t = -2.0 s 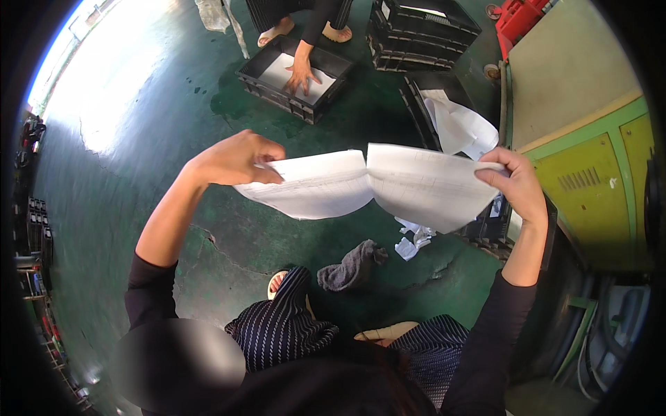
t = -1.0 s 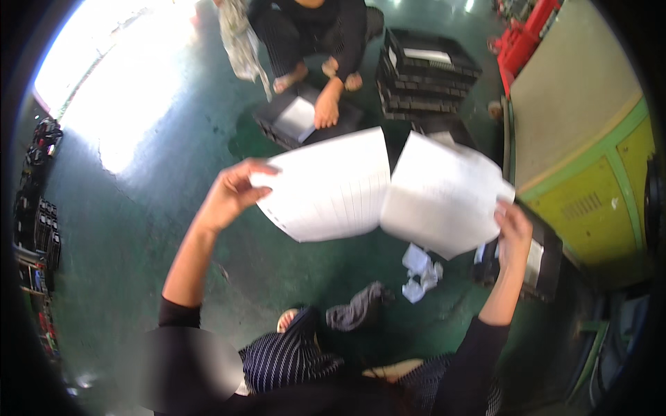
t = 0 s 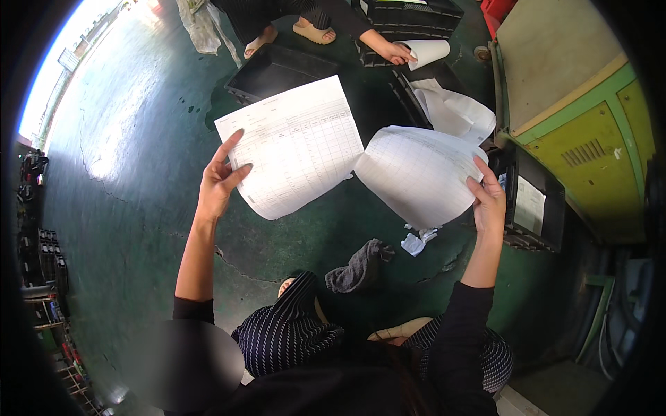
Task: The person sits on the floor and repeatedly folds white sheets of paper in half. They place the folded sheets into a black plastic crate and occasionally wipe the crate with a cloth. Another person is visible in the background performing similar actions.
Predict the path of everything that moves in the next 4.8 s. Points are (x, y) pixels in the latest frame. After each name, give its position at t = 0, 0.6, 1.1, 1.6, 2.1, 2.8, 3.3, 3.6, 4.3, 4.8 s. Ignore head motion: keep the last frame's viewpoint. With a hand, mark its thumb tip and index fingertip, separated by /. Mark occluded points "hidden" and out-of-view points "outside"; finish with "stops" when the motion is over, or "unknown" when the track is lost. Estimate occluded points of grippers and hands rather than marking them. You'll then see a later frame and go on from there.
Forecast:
white printed paper sheet: (293, 146) (293, 174) (289, 165) (285, 157) (284, 163) (225, 36) (288, 79) stops
white printed paper sheet: (420, 174) (412, 179) (417, 179) (412, 174) (415, 179) (442, 188) (506, 187) (460, 79) (460, 116) (460, 116)
black plastic crate: (531, 203) (531, 203) (531, 203) (531, 203) (531, 203) (531, 203) (531, 203) (531, 203) (531, 190) (401, 197)
smudged printed paper sheet: (530, 206) (530, 206) (530, 206) (530, 206) (530, 206) (530, 206) (530, 206) (530, 206) (538, 192) (398, 203)
left hand: (251, 167)/(245, 134) (249, 165)/(246, 136) (247, 162)/(239, 130) (249, 166)/(240, 129) (241, 163)/(234, 131) (248, 71)/(252, 35) (275, 103)/(291, 94) (266, 123)/(285, 110) (273, 174)/(286, 162) (296, 180)/(304, 179)
right hand: (467, 180)/(474, 158) (455, 186)/(464, 157) (463, 186)/(471, 159) (460, 183)/(466, 162) (460, 183)/(468, 160) (477, 205)/(490, 181) (528, 207)/(541, 177) (453, 102)/(451, 86) (514, 196)/(528, 193) (412, 294)/(422, 265)

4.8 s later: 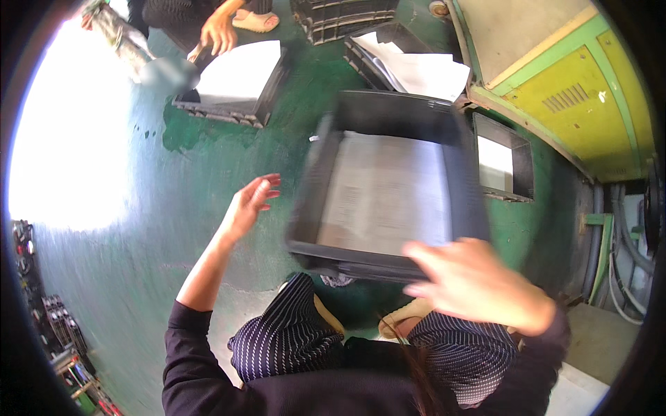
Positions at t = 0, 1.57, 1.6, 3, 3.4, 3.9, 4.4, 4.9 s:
black plastic crate: (387, 187) (278, 182) (278, 183) (339, 171) (344, 175) (340, 173) (275, 79) (258, 75)
smudged printed paper sheet: (385, 194) (346, 181) (354, 180) (425, 224) stops
left hand: (268, 184)/(277, 179) (317, 266)/(306, 242) (316, 265)/(306, 245) (243, 185)/(259, 180) (261, 202)/(274, 192) (249, 183)/(264, 181) (258, 91)/(251, 91) (265, 121)/(261, 108)
right hand: (416, 294)/(423, 261) (391, 134)/(378, 107) (406, 133)/(390, 106) (380, 182)/(404, 171) (386, 180)/(409, 175) (389, 175)/(399, 171) (405, 183)/(406, 173) (464, 235)/(466, 227)

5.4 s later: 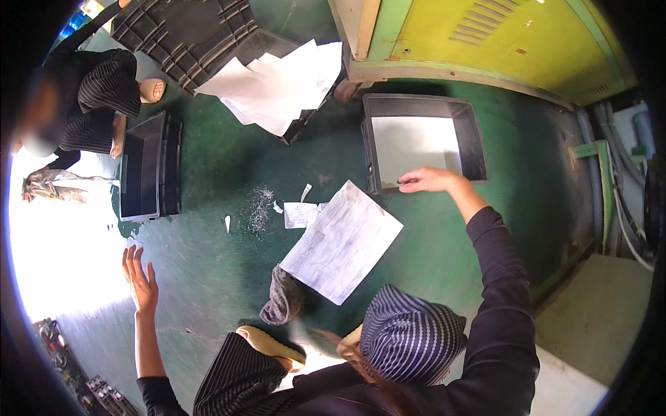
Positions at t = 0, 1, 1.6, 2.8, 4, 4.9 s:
smudged printed paper sheet: (342, 241) (346, 238) (261, 217) (228, 237) (245, 211) (265, 49)
plain white paper sheet: (416, 146) (432, 128) (380, 117) (249, 231) (243, 217) (252, 55)
left hand: (145, 263)/(140, 249) (322, 247)/(318, 242) (241, 242)/(239, 241) (225, 272)/(224, 265) (234, 253)/(229, 243) (216, 267)/(225, 258)
right hand: (404, 192)/(401, 181) (459, 120)/(460, 111) (425, 94)/(425, 83) (245, 226)/(258, 222) (279, 179)/(286, 179) (280, 13)/(277, 4)

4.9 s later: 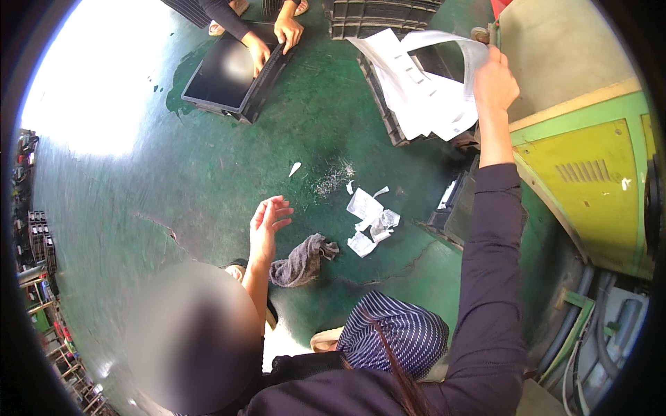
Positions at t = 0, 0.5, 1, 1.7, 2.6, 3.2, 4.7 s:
black plastic crate: (458, 208) (458, 208) (458, 208) (458, 208) (458, 208) (458, 208) (422, 196)
smudged printed paper sheet: (450, 68) (416, 82) (410, 80) (416, 83) (473, 43) (425, 87) hidden
plain white paper sheet: (453, 71) (418, 85) (413, 83) (418, 85) (475, 45) (427, 89) hidden
left hand: (270, 201)/(281, 198) (285, 211)/(294, 209) (288, 219)/(294, 216) (285, 224)/(290, 219) (294, 218)/(300, 214) (288, 225)/(294, 221) (304, 171)/(313, 161)
right hand: (486, 59)/(487, 49) (398, 101)/(405, 90) (409, 104)/(412, 95) (401, 101)/(414, 90) (525, 27)/(529, 22) (410, 122)/(409, 107) (501, 205)/(490, 193)

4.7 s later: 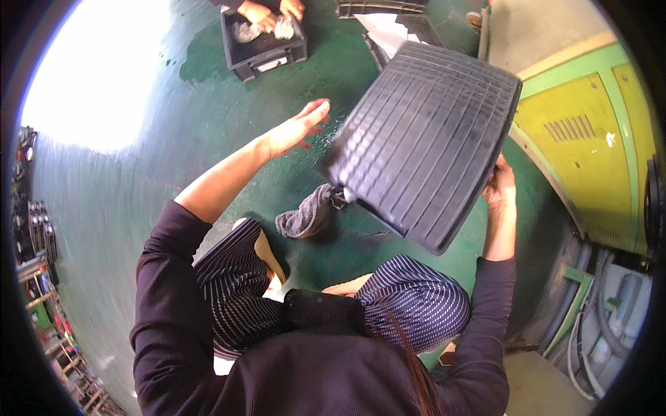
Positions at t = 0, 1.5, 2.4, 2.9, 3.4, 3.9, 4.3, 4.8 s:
black plastic crate: (425, 146) (267, 128) (239, 126) (265, 130) (263, 131) stops
gray cloth rag: (309, 213) (309, 213) (311, 212) (270, 80) (256, 127) (275, 123) (301, 111) (255, 180)
left hand: (330, 104)/(332, 106) (206, 138)/(221, 144) (245, 176)/(240, 171) (208, 138)/(194, 134) (213, 141)/(205, 137) (209, 138)/(203, 136) stops
right hand: (495, 150)/(484, 142) (321, 139)/(314, 140) (335, 196)/(336, 192) (284, 25)/(281, 32) (237, 156)/(240, 140) (256, 135)/(266, 121) (313, 113)/(314, 110) (250, 181)/(244, 180)

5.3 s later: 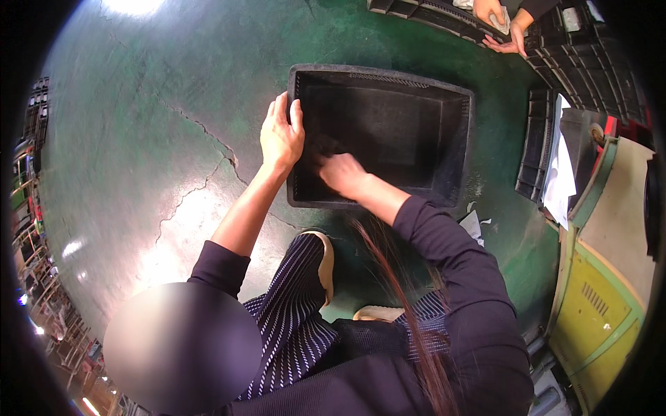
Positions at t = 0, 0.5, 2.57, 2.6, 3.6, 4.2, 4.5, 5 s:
black plastic crate: (380, 138) (382, 136) (378, 136) (379, 137) (380, 142) (381, 142) (388, 139) (397, 150)
gray cloth rag: (326, 153) (353, 101) (292, 170) (291, 180) (449, 161) (428, 188) (450, 124) (326, 176)
left hand: (296, 102)/(287, 92) (298, 104)/(287, 93) (263, 95)/(302, 89) (264, 94)/(304, 88) (298, 93)/(285, 87) (303, 96)/(294, 91) (311, 94)/(299, 89) (325, 92)/(312, 89)
right hand: (315, 170)/(315, 167) (323, 113)/(320, 101) (295, 184)/(284, 175) (295, 198)/(284, 189) (465, 177)/(453, 166) (436, 184)/(437, 180) (453, 129)/(454, 123) (321, 184)/(322, 186)

